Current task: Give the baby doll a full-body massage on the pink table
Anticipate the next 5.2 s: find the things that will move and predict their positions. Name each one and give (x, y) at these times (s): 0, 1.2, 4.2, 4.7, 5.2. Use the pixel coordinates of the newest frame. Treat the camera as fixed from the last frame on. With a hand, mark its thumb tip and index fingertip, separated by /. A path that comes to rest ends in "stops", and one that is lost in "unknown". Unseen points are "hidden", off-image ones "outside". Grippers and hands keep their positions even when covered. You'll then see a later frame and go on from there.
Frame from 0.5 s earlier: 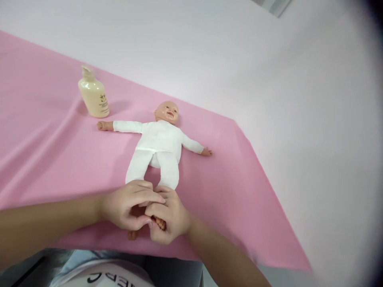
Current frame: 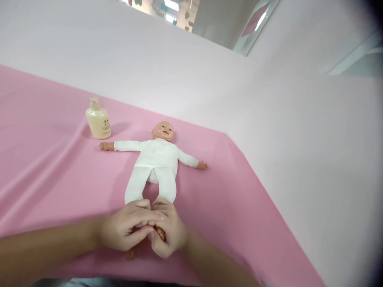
left hand: (149, 223)/(166, 219) (149, 177)/(145, 174) unknown
right hand: (150, 234)/(144, 232) (136, 241)/(140, 238) unknown

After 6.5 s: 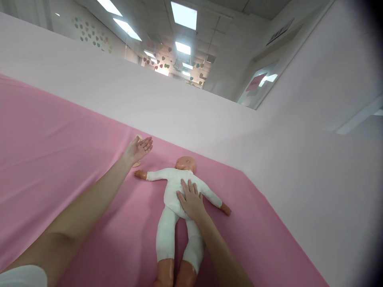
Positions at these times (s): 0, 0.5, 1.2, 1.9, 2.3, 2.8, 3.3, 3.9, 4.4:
right hand: (179, 191)/(182, 180) (180, 194)/(182, 183) (183, 190)/(182, 179) (184, 194)/(190, 177) unknown

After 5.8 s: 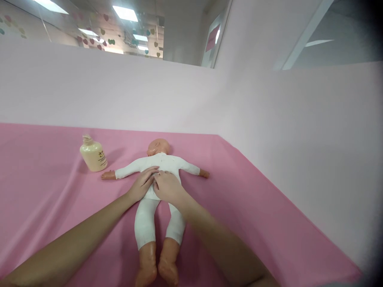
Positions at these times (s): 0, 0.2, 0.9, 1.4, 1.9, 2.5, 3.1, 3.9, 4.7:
left hand: (153, 175)/(159, 172) (152, 175)/(157, 167) (151, 174)/(153, 163) (160, 187)/(167, 184) (156, 179)/(162, 176) (155, 174)/(159, 166) (149, 170)/(151, 162) (157, 179)/(163, 179) (154, 176)/(157, 166)
right hand: (155, 183)/(155, 183) (153, 183)/(158, 187) (163, 173)/(163, 176) (159, 172)/(154, 165) (163, 175)/(169, 166) (151, 190)/(151, 194) (165, 166)/(167, 175) (159, 172)/(154, 167) (154, 182)/(156, 173)

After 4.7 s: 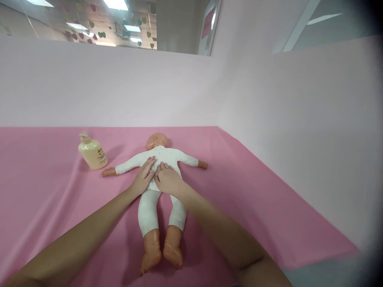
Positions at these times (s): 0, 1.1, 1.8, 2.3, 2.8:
left hand: (154, 170)/(157, 160) (161, 181)/(170, 180) (153, 168)/(158, 161) (144, 164)/(143, 155) (142, 166)/(141, 158)
right hand: (155, 175)/(156, 167) (158, 166)/(154, 158) (161, 172)/(167, 160) (171, 161)/(174, 152) (172, 160)/(174, 154)

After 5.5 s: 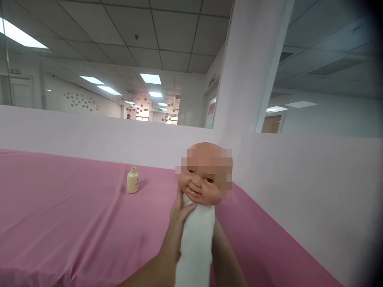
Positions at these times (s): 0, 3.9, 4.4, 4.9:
baby doll with white cloth body: hidden (180, 202) (175, 206) (172, 206)

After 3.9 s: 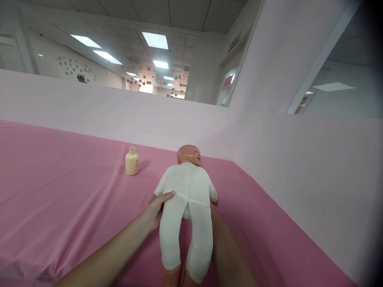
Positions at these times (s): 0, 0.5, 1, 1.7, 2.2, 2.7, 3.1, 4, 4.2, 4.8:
baby doll with white cloth body: (187, 195) (179, 195) (176, 194) stops
left hand: (175, 192)/(178, 191) (171, 196)/(174, 195) (168, 194)/(168, 194) (137, 151)/(138, 144) (186, 157)/(189, 150) (188, 163)/(186, 159) (173, 162)/(174, 158) (176, 164)/(176, 159) (175, 164)/(174, 158) (175, 163)/(172, 159)

